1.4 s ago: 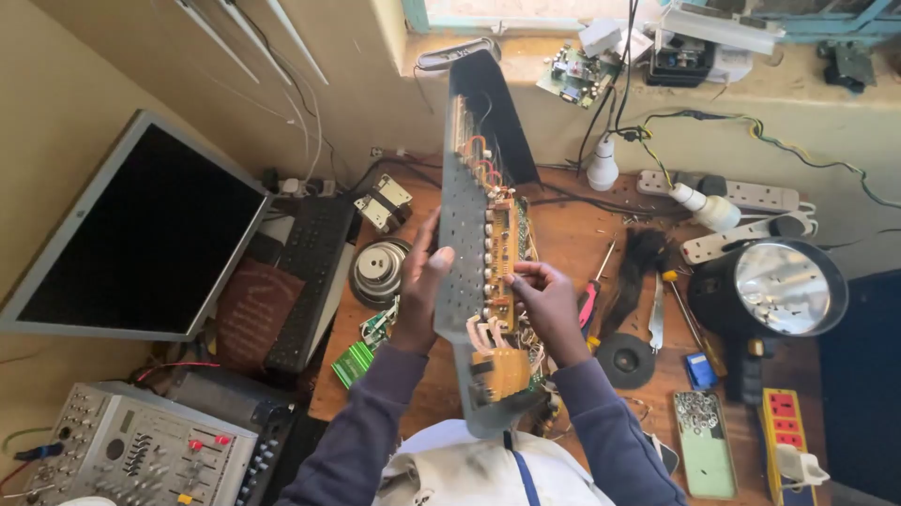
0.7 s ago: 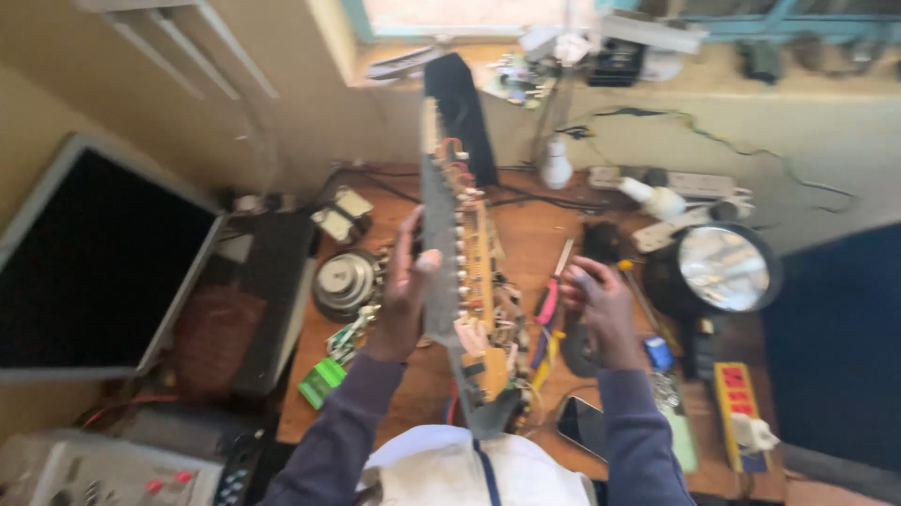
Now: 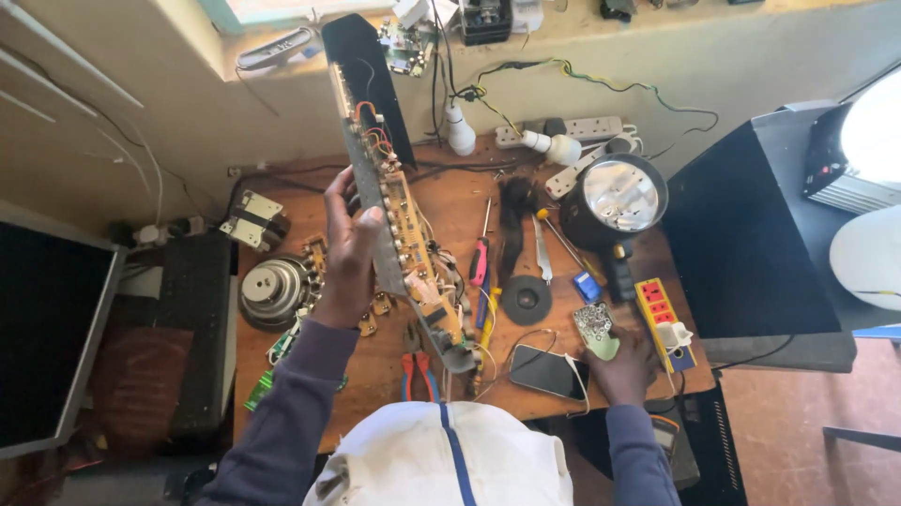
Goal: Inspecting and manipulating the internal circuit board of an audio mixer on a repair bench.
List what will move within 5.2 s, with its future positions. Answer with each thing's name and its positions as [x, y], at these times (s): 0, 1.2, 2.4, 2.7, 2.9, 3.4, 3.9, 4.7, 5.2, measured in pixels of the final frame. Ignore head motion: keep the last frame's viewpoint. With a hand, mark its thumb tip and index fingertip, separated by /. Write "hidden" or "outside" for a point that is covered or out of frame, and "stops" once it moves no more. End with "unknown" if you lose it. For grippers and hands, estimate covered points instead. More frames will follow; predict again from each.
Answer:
dark metal mixer panel with attached circuit boards: [390, 204] [394, 190] [358, 198] [347, 201] [341, 203] [341, 190] [366, 214] [389, 201] [365, 211]
light green tray of screws and nuts: [597, 332] [540, 260] [536, 281] stops
long tan circuit board with a row of potentiometers: hidden hidden hidden [324, 274] [324, 274] [287, 241] [351, 165] [421, 234] [394, 238]
left hand: [379, 209]/[353, 164] [393, 193]/[364, 153] [283, 221]/[311, 193] [289, 281]/[288, 260] [319, 298]/[313, 280] [282, 256]/[269, 230] [334, 152]/[313, 132] [372, 187]/[351, 131] [340, 205]/[323, 156]
right hand: [584, 351]/[612, 332] [524, 281]/[567, 259] [325, 212]/[358, 128] [327, 205]/[342, 146] [318, 198]/[339, 149] [309, 197]/[357, 127] [354, 159]/[351, 182] [419, 233]/[414, 233] [394, 238]/[396, 223]

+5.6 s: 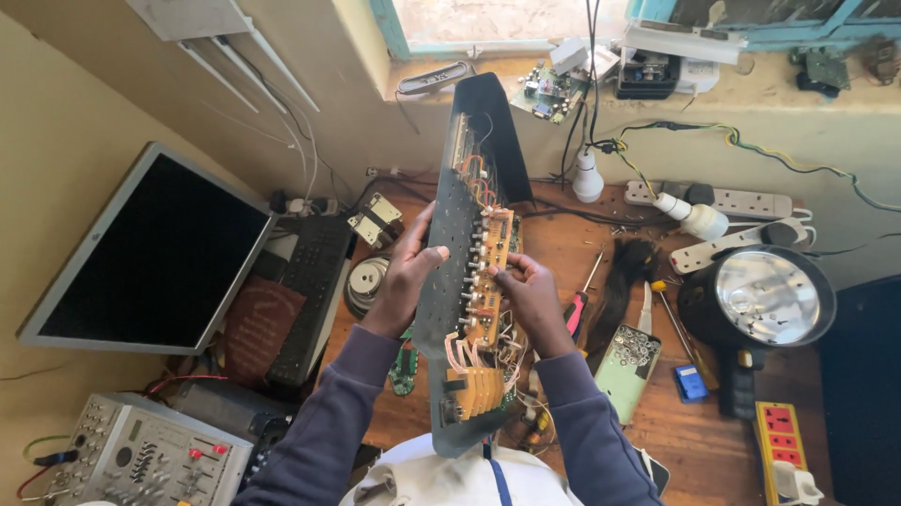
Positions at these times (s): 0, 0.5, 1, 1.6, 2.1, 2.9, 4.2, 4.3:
dark metal mixer panel with attached circuit boards: [462, 263] [460, 264] [459, 263] [454, 261] [454, 260] [455, 259] [443, 253] [442, 254]
left hand: [444, 253]/[444, 200] [441, 253]/[442, 199] [442, 253]/[443, 199] [435, 252]/[438, 200] [434, 253]/[437, 200] [442, 254]/[442, 198] [426, 250]/[430, 197] [426, 249]/[429, 197]
right hand: [494, 270]/[499, 258] [490, 273]/[496, 267] [492, 268]/[497, 263] [486, 263]/[492, 258] [489, 260]/[496, 251] [481, 255]/[503, 239] [470, 290]/[499, 241] [468, 292]/[498, 242]

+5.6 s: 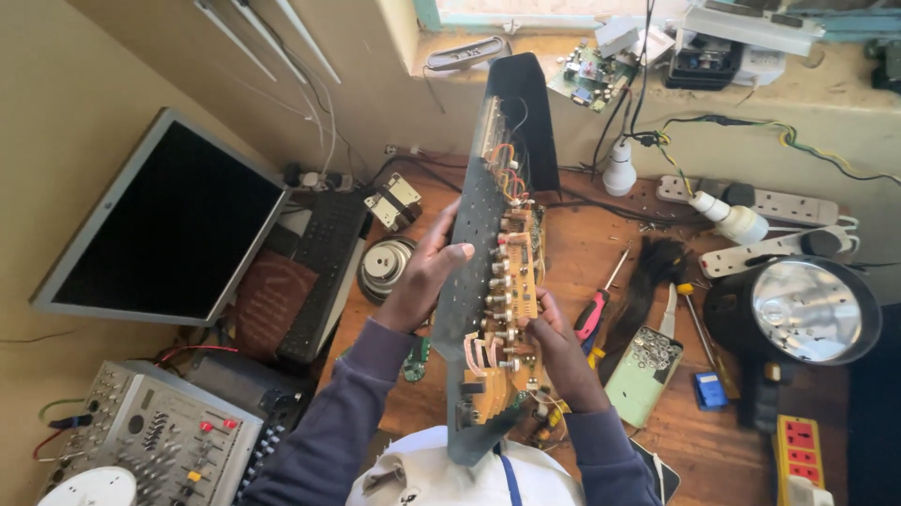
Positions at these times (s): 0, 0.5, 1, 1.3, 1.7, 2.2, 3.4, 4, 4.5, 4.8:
long tan circuit board with a row of potentiometers: [517, 305] [557, 266] [524, 264] [525, 265] [522, 272] [523, 268] [523, 265] [512, 271] stops
left hand: [468, 252]/[474, 197] [474, 251]/[479, 195] [462, 249]/[468, 209] [439, 275]/[455, 250] [435, 286]/[450, 260] [436, 286]/[453, 259] [453, 276]/[479, 253] [429, 283]/[460, 280] [429, 276]/[467, 275] [450, 264]/[497, 261]
right hand: [523, 318]/[517, 289] [548, 284]/[558, 261] [519, 289]/[530, 261] [524, 281]/[534, 257] [520, 296]/[527, 267] [523, 288]/[532, 257] [524, 281]/[531, 251] [514, 295]/[522, 259] stops

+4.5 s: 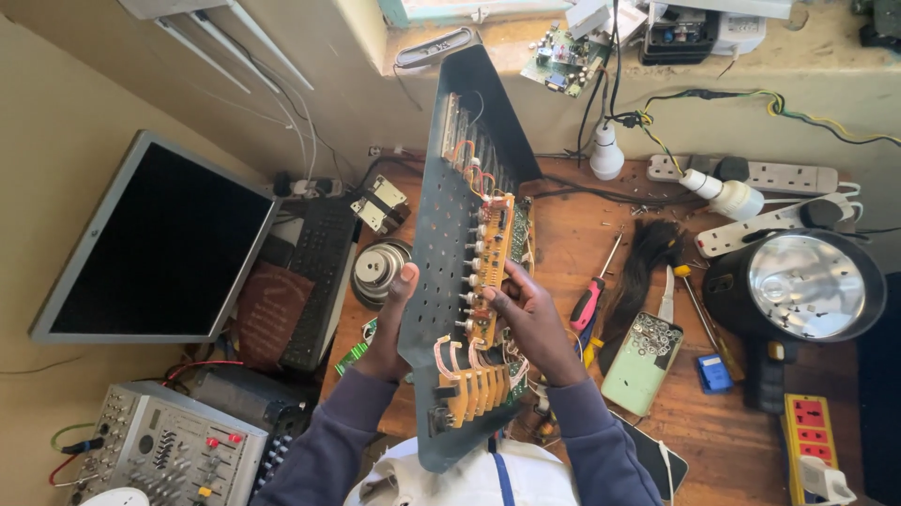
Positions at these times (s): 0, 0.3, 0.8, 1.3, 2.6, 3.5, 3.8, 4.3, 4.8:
long tan circuit board with a row of potentiometers: [491, 270] [491, 270] [494, 273] [494, 264] [561, 214] [535, 217] stops
left hand: [407, 281]/[448, 277] [418, 271]/[470, 262] [413, 282]/[451, 282] [425, 285]/[450, 259] [480, 284]/[481, 279] [480, 256]/[490, 258] [479, 262]/[481, 267] [481, 260]/[486, 261] [474, 248]/[484, 244]
right hand: [493, 293]/[500, 256] [492, 296]/[503, 261] [490, 296]/[506, 261] [475, 311]/[509, 257] [528, 277]/[580, 218] [503, 290]/[552, 216] [500, 287]/[552, 211] [497, 286]/[547, 214] [495, 289]/[545, 216]

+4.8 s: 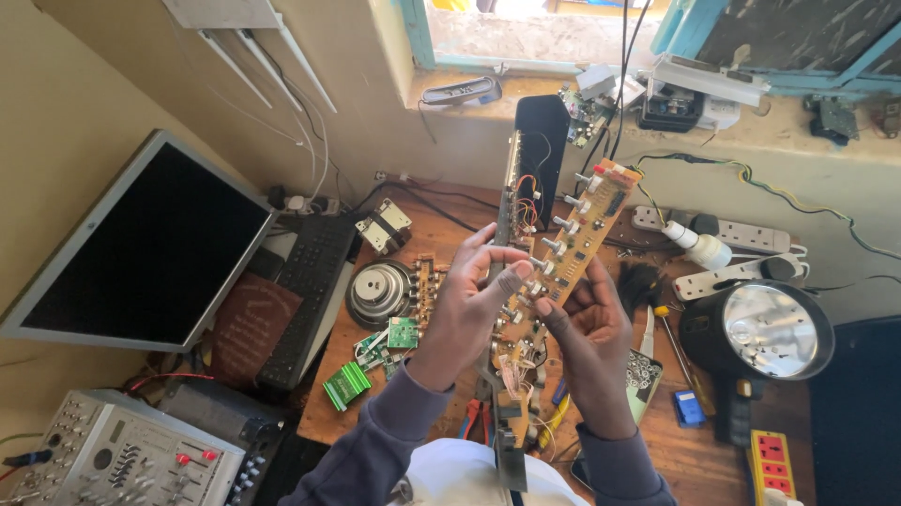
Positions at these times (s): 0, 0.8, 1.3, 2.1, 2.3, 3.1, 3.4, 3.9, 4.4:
dark metal mixer panel with attached circuit boards: [511, 278] [499, 284] [487, 286] [483, 285] stops
long tan circuit board with a row of potentiometers: [574, 243] [554, 251] [535, 258] [524, 265] [528, 267] [516, 275] [514, 275] [508, 278] [508, 280]
left hand: [530, 264]/[530, 262] [516, 261]/[522, 264] [503, 252]/[510, 259] [500, 245]/[508, 247] [501, 244]/[508, 247] [492, 231]/[499, 241] [489, 231]/[496, 238] [494, 232]/[496, 220] [492, 233]/[492, 219]
right hand: [538, 303]/[582, 243] [526, 310]/[566, 246] [514, 321]/[542, 253] [515, 331]/[535, 263] [517, 333]/[537, 264] [506, 340]/[525, 266] [506, 340]/[524, 269] [499, 342]/[513, 270] [496, 343]/[513, 271]

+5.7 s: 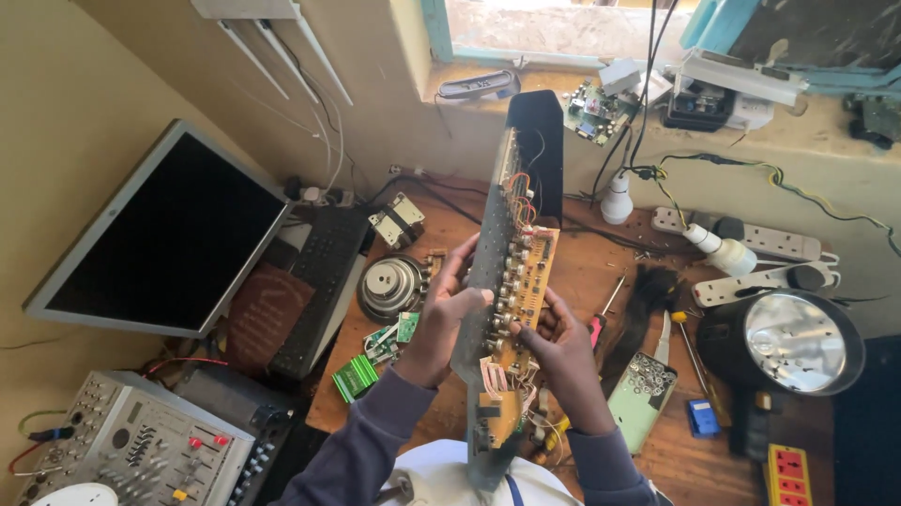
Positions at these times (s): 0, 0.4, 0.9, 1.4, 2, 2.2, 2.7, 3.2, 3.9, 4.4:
left hand: [494, 300]/[484, 236] [476, 293]/[479, 263] [468, 285]/[473, 263] [462, 278]/[462, 263] [463, 279]/[464, 262] [469, 280]/[470, 263] [468, 286]/[472, 263] [469, 282]/[471, 258] [459, 267]/[453, 258] [468, 232]/[511, 239]
right hand: [505, 327]/[535, 281] [503, 330]/[528, 281] [509, 322]/[528, 274] [507, 325]/[528, 281] [504, 329]/[526, 285] [511, 329]/[532, 289] [509, 332]/[539, 290] [509, 331]/[539, 287] [521, 309]/[520, 287] [528, 281]/[518, 290]

